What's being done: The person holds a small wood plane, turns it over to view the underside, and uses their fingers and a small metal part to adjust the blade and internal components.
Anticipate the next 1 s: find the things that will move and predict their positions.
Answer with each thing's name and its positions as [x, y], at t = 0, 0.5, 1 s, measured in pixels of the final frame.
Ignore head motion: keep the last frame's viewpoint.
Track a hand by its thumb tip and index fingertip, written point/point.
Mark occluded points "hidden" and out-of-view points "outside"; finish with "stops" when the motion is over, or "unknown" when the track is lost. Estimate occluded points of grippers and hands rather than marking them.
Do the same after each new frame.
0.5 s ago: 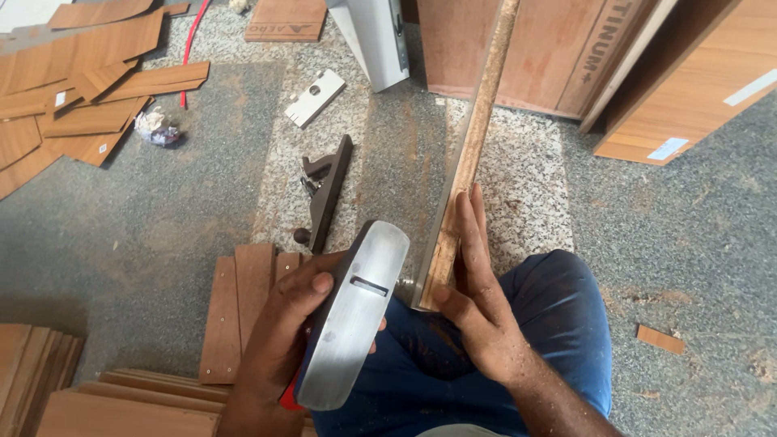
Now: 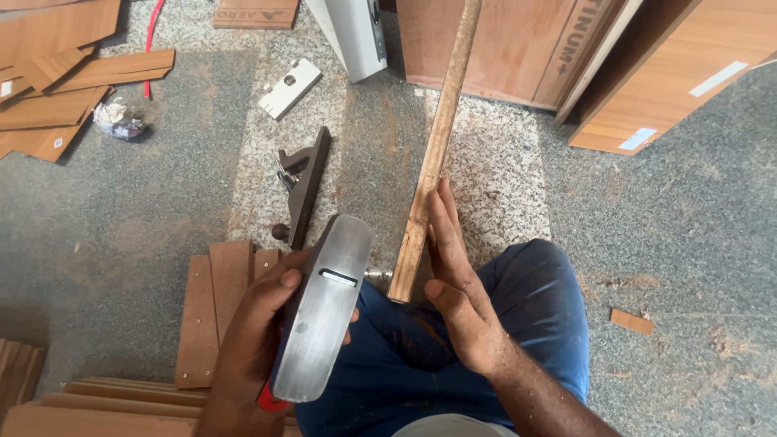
small blue and red hand plane with steel sole: [319, 310] [316, 215] [406, 186]
left hand: [291, 268]/[337, 253] [310, 243]/[303, 183] [389, 223]/[389, 186]
right hand: [448, 288]/[434, 195] [336, 259]/[347, 183] [426, 235]/[433, 194]

